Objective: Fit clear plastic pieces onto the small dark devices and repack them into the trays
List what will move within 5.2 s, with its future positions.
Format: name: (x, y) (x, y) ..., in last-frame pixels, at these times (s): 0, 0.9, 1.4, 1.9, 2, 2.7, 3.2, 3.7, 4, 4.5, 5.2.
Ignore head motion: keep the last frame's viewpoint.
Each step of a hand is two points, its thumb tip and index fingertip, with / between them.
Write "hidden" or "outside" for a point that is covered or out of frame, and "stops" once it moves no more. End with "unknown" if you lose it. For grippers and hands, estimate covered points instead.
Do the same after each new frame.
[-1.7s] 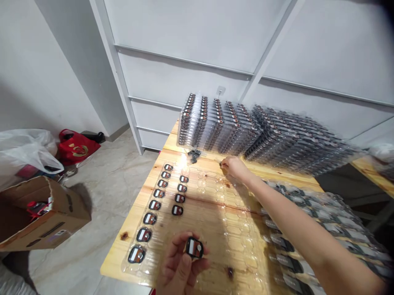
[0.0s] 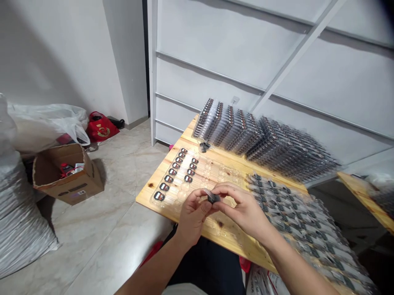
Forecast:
small dark device with white label: (212, 199) (279, 219) (321, 203) (319, 201) (318, 201) hidden hidden hidden hidden hidden hidden
small dark plastic cover: (214, 197) (280, 218) (321, 203) (320, 201) (319, 201) hidden hidden hidden hidden hidden hidden
left hand: (212, 201)/(210, 196) (279, 225)/(270, 215) (332, 229)/(333, 230) (326, 221)/(324, 212) (327, 222)/(325, 211) (358, 250)/(334, 230) (234, 269)/(235, 256) (194, 251)/(199, 243) (189, 247)/(195, 239) (182, 211)/(185, 201) (190, 182)/(190, 178)
right hand: (215, 203)/(212, 195) (280, 221)/(273, 210) (320, 208)/(314, 201) (315, 205)/(309, 201) (315, 205)/(310, 202) (318, 203)/(312, 199) (203, 183)/(201, 176) (190, 181)/(188, 177) (189, 181)/(187, 177) (191, 180)/(188, 170) (211, 157)/(208, 155)

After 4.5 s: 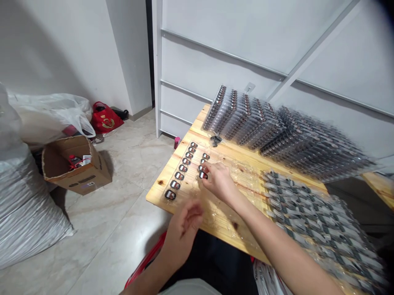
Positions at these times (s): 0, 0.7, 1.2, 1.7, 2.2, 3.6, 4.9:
small dark device with white label: (203, 175) (211, 184) (214, 179) (224, 179) (233, 196) (256, 211) (329, 195)
small dark plastic cover: hidden hidden (218, 137) (234, 175) (238, 195) (261, 210) (333, 195)
left hand: (200, 216)/(202, 204) (208, 184)/(207, 178) (214, 177)/(210, 174) (222, 179)/(219, 176) (231, 195)/(230, 189) (262, 214)/(254, 202) (356, 216)/(352, 210)
right hand: (206, 178)/(201, 167) (227, 153)/(223, 151) (221, 138)/(220, 137) (236, 179)/(229, 173) (239, 199)/(233, 192) (264, 217)/(254, 208) (333, 197)/(327, 194)

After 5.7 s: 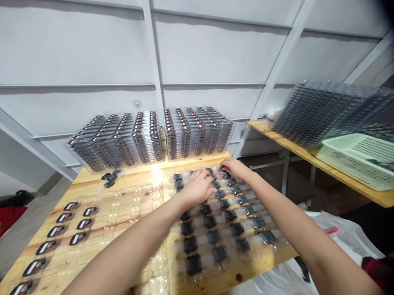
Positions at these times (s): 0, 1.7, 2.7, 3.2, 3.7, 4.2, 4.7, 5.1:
small dark plastic cover: hidden hidden hidden (104, 181) (111, 187) (101, 193) stops
left hand: (216, 190)/(214, 182) (221, 174)/(219, 169) outside unknown
right hand: (223, 166)/(221, 168) (223, 167)/(220, 169) (155, 192)/(153, 191) (110, 181)/(106, 182) (113, 186)/(111, 183) (73, 248)/(71, 242) (71, 246)/(71, 243) (67, 247)/(68, 240)

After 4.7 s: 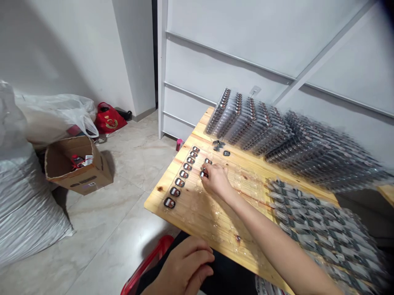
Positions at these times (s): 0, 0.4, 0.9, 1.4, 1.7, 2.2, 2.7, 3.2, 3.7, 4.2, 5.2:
small dark device with white label: (204, 174) (205, 173) (210, 183) (212, 187) (215, 186) (221, 188) (230, 186) (235, 200) (237, 205) (238, 207) (388, 227)
small dark plastic cover: (227, 153) (227, 153) (227, 153) (228, 152) (239, 152) (239, 156) (238, 182) (241, 201) (243, 205) (244, 209) outside
left hand: (208, 269)/(216, 261) (205, 249)/(211, 237) (208, 184)/(210, 175) (212, 186)/(209, 180) (215, 187)/(212, 181) (220, 187)/(218, 182) (229, 186)/(229, 181) (238, 202)/(239, 197) (239, 205)/(240, 198) (242, 210)/(238, 202) outside
right hand: (206, 176)/(204, 173) (207, 176)/(205, 170) (214, 186)/(207, 169) (232, 153)/(229, 151) (241, 154)/(238, 154) (241, 159)/(240, 158) (241, 185)/(236, 179) (245, 205)/(240, 198) (246, 209)/(241, 202) (248, 213)/(243, 205) outside/(387, 225)

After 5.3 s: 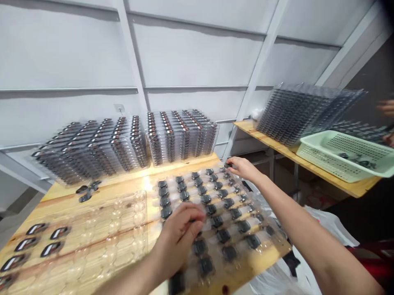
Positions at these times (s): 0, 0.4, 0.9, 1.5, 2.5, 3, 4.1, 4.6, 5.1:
small dark device with white label: (50, 248) (50, 248) (50, 248) (50, 248) (52, 251) (55, 250) outside outside outside
left hand: (201, 221)/(207, 223) (229, 186)/(229, 179) (232, 182)/(228, 176) (216, 226)/(212, 210) unknown
right hand: (231, 168)/(227, 165) (227, 168)/(223, 167) (226, 168)/(224, 169) (214, 164)/(213, 163) (43, 259)/(46, 255) (46, 257)/(47, 253) outside outside (82, 203)/(78, 204)

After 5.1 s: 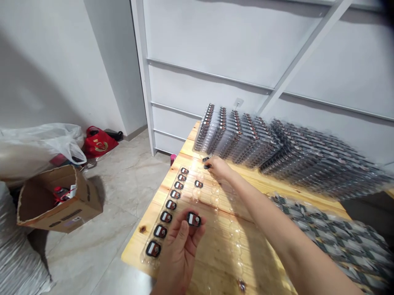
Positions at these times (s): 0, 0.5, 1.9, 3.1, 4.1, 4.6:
small dark device with white label: (194, 220) (204, 223) (223, 274) (215, 280) outside outside
small dark plastic cover: (207, 166) (235, 172) (222, 248) (219, 252) (241, 270) outside
left hand: (190, 221)/(190, 212) (198, 226)/(197, 216) (215, 255)/(214, 232) (214, 262)/(211, 241) (237, 277)/(231, 253) outside
right hand: (211, 168)/(206, 167) (240, 169)/(236, 168) (223, 259)/(217, 239) (221, 263)/(216, 244) (243, 276)/(232, 265) outside

